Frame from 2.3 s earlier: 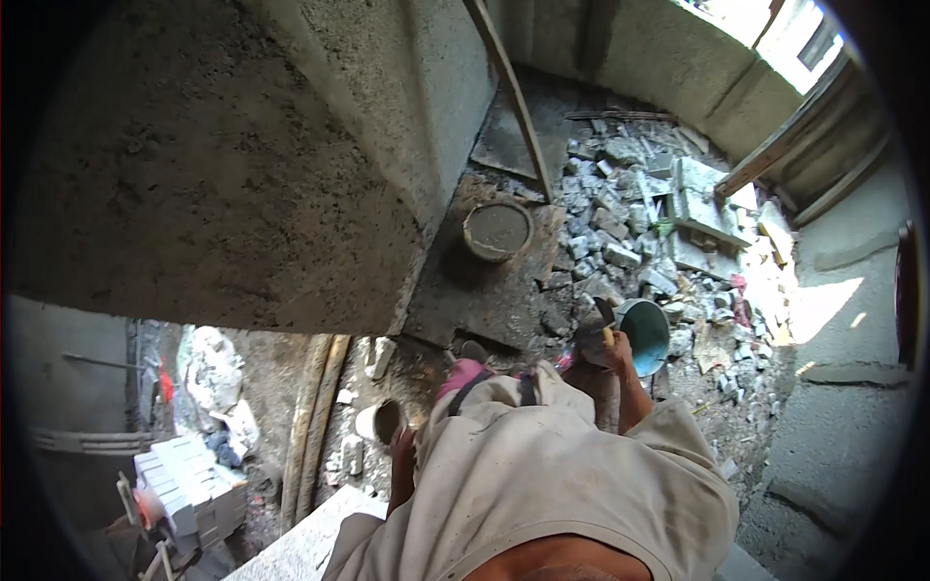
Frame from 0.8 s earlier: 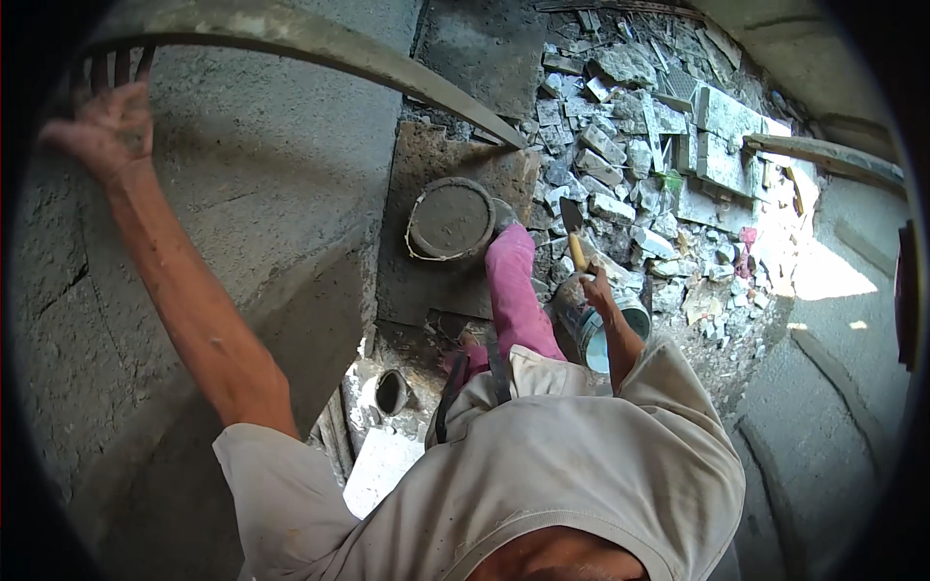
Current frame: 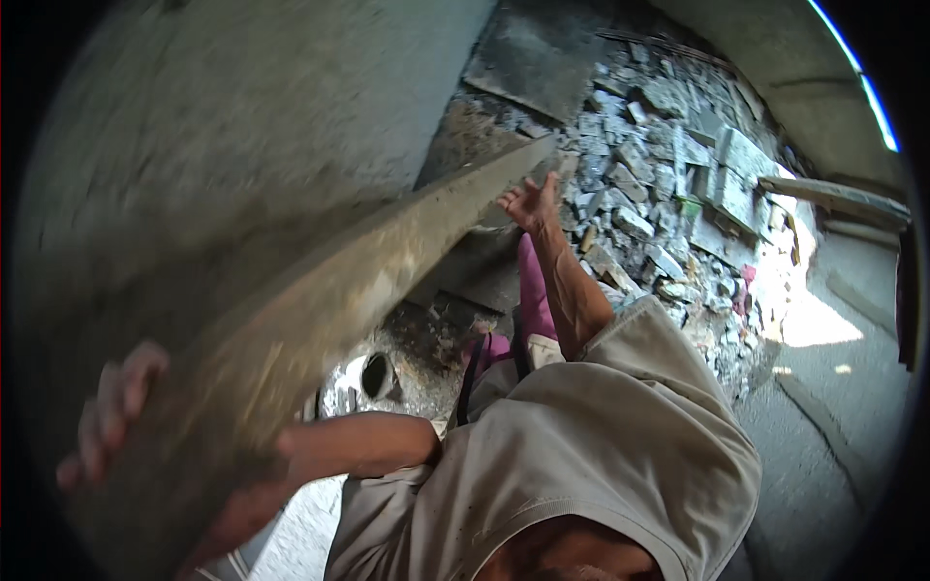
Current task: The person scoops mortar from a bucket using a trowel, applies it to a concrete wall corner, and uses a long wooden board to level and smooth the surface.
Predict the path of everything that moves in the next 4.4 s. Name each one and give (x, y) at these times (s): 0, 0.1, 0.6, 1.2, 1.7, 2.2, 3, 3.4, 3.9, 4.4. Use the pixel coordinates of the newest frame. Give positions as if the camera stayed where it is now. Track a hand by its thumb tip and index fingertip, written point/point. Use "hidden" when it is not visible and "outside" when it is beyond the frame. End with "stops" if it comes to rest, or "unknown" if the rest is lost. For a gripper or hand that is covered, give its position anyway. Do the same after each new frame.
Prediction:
long wooden board: (341, 290) (363, 336) (397, 358) (404, 312) (450, 301) (429, 258) (396, 223) (374, 235) (273, 285) (268, 291)
left hand: outside/(72, 475) outside (330, 580)/(321, 558) (335, 543)/(324, 521) (354, 498)/(347, 471) (354, 403)/(357, 378) (341, 381)/(344, 366) (311, 424)/(312, 405) (249, 511)/(247, 495) (232, 524)/(233, 507)
right hand: (554, 174)/(521, 177) (529, 191)/(488, 189) (393, 309)/(387, 310) (361, 337)/(370, 307) (443, 279)/(438, 268) (414, 219)/(411, 222) (392, 202)/(397, 193) (354, 206)/(370, 190) (219, 241)/(231, 228) (188, 251)/(211, 223)

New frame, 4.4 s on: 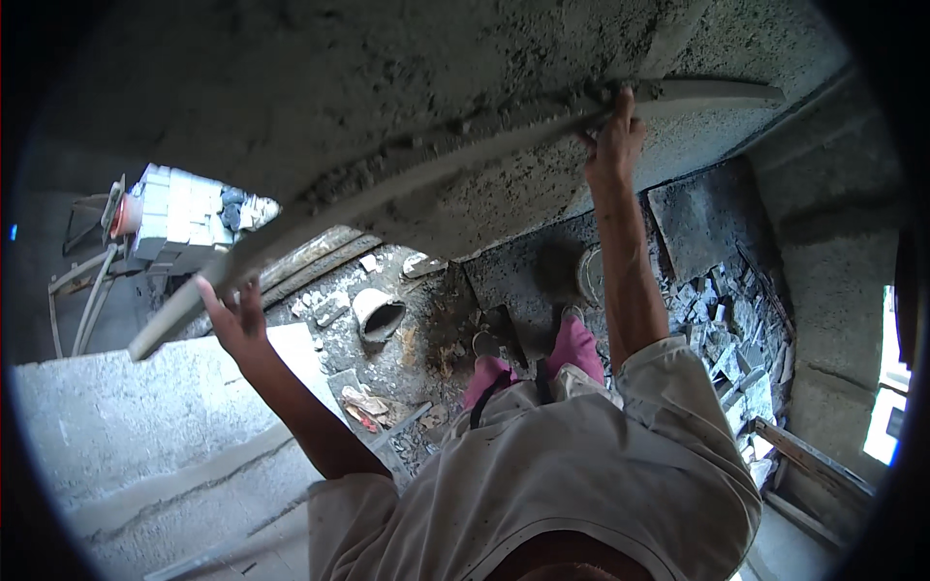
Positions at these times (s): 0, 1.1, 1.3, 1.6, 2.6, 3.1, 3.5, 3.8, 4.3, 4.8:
long wooden board: (429, 167) (471, 227) (441, 218) (464, 214) (499, 229) (495, 239) (497, 245) (502, 243) (477, 186) (346, 56)
left hand: (197, 284)/(210, 273) (297, 296)/(315, 282) (229, 316)/(249, 304) (249, 313)/(266, 306) (339, 292)/(350, 289) (376, 293)/(383, 287) (383, 295)/(385, 293) (387, 283)/(393, 283) (291, 278)/(311, 269) (140, 298)/(149, 261)
right hand: (626, 91)/(618, 97) (566, 187)/(568, 196) (515, 185)/(536, 194) (526, 184)/(550, 198) (559, 202)/(574, 212) (554, 214)/(564, 220) (545, 221)/(558, 229) (556, 217)/(566, 223) (612, 127)/(638, 147) outside

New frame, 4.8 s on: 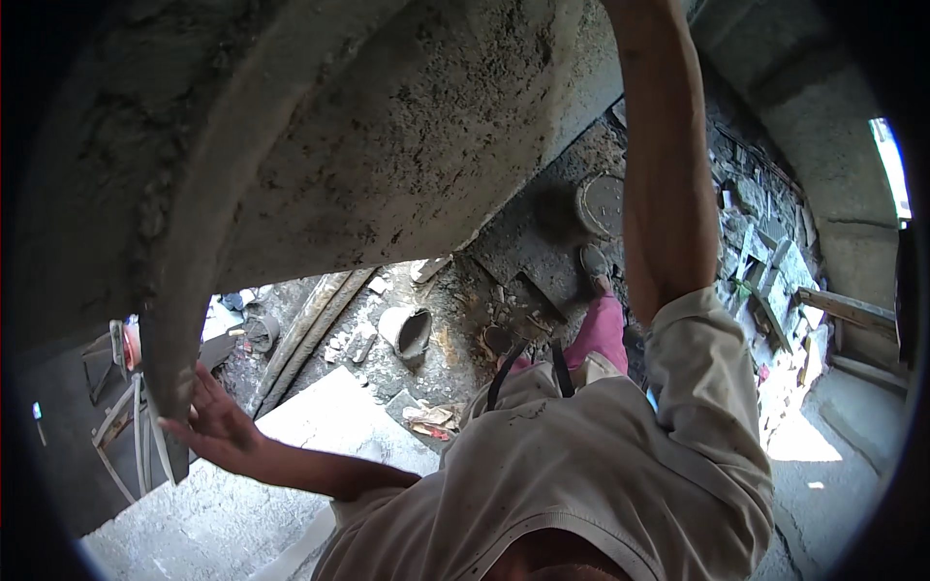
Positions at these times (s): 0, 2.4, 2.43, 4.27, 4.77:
long wooden board: (240, 123) (301, 397) (298, 394) (782, 82) (720, 63)
left hand: (174, 425)/(167, 387) (145, 546)/(132, 515) (142, 546)/(127, 521) (469, 378)/(458, 384) (458, 402)/(439, 406)

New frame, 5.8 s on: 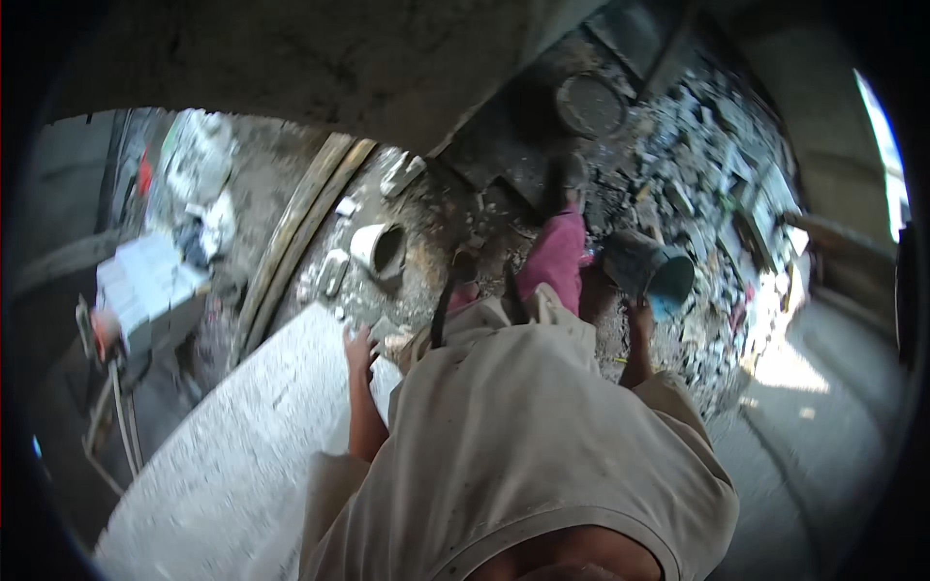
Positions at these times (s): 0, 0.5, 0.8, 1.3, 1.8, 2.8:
left hand: (363, 329)/(345, 328) (338, 304)/(324, 294) (382, 308)/(365, 290) (414, 316)/(399, 289) (414, 312)/(396, 284) (391, 347)/(370, 341)
right hand: (626, 296)/(636, 290) (599, 341)/(597, 339) (590, 388)/(592, 386) (556, 411)/(568, 413) (525, 412)/(545, 417) (624, 328)/(635, 314)

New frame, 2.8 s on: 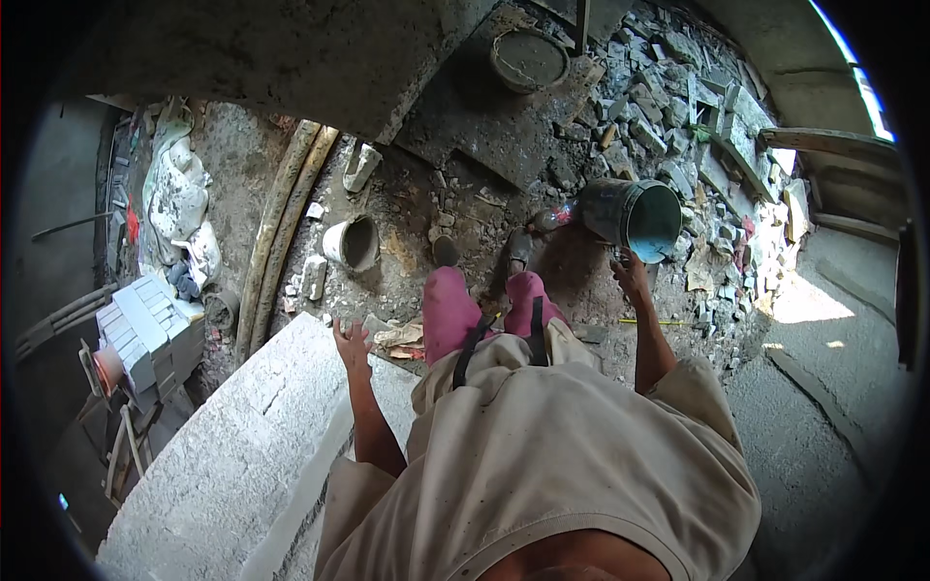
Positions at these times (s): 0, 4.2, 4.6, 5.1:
trowel with yellow wooden handle: (610, 132) (473, 92) (484, 110) (497, 133)
small white mortar bucket: (352, 244) (352, 244) (356, 239) (364, 211)
left hand: (356, 321)/(338, 320) (287, 147)/(264, 149) (361, 234)/(353, 220) (341, 217)/(333, 220)
right hand: (610, 263)/(620, 247) (499, 117)/(493, 100) (503, 134)/(496, 122) (498, 135)/(504, 134)

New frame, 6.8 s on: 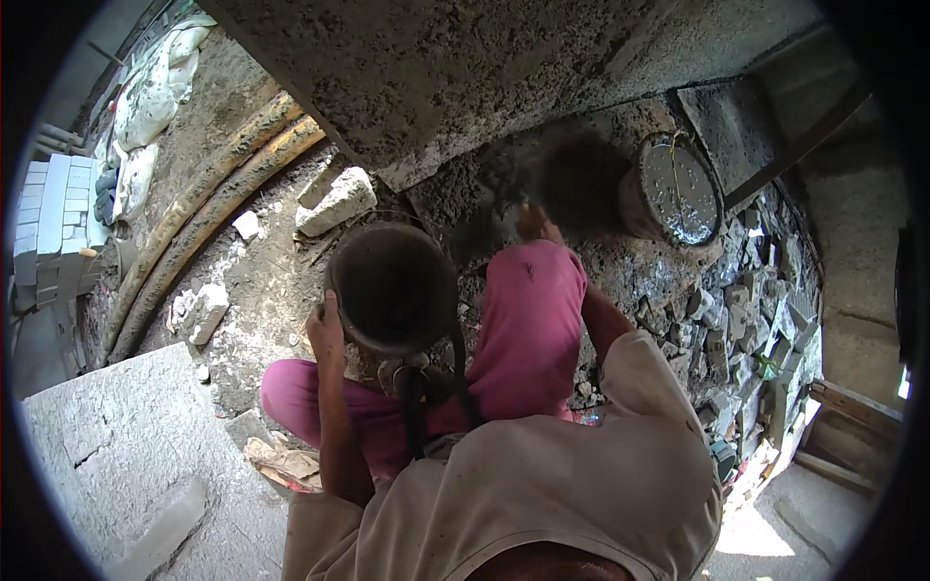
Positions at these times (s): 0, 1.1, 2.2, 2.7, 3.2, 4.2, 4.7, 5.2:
trowel with yellow wooden handle: (523, 215) (503, 177) (517, 259) (490, 209) (455, 182) (549, 218) (513, 172) (429, 242)
small white mortar bucket: (389, 288) (379, 286) (384, 271) (377, 275) (376, 269) (386, 280) (390, 277) (403, 278)
left hand: (334, 292)/(336, 306) (325, 313)/(335, 317) (324, 279)/(322, 285) (319, 284)/(317, 291) (318, 265)/(319, 267) (330, 275)/(320, 278) (335, 274)/(328, 278) (340, 278)/(329, 282)
right hand: (540, 216)/(544, 211) (513, 191)/(514, 174) (548, 260)/(545, 245) (512, 226)/(513, 209) (498, 198)/(498, 180) (584, 226)/(588, 212) (537, 179)/(540, 165) (468, 241)/(453, 231)

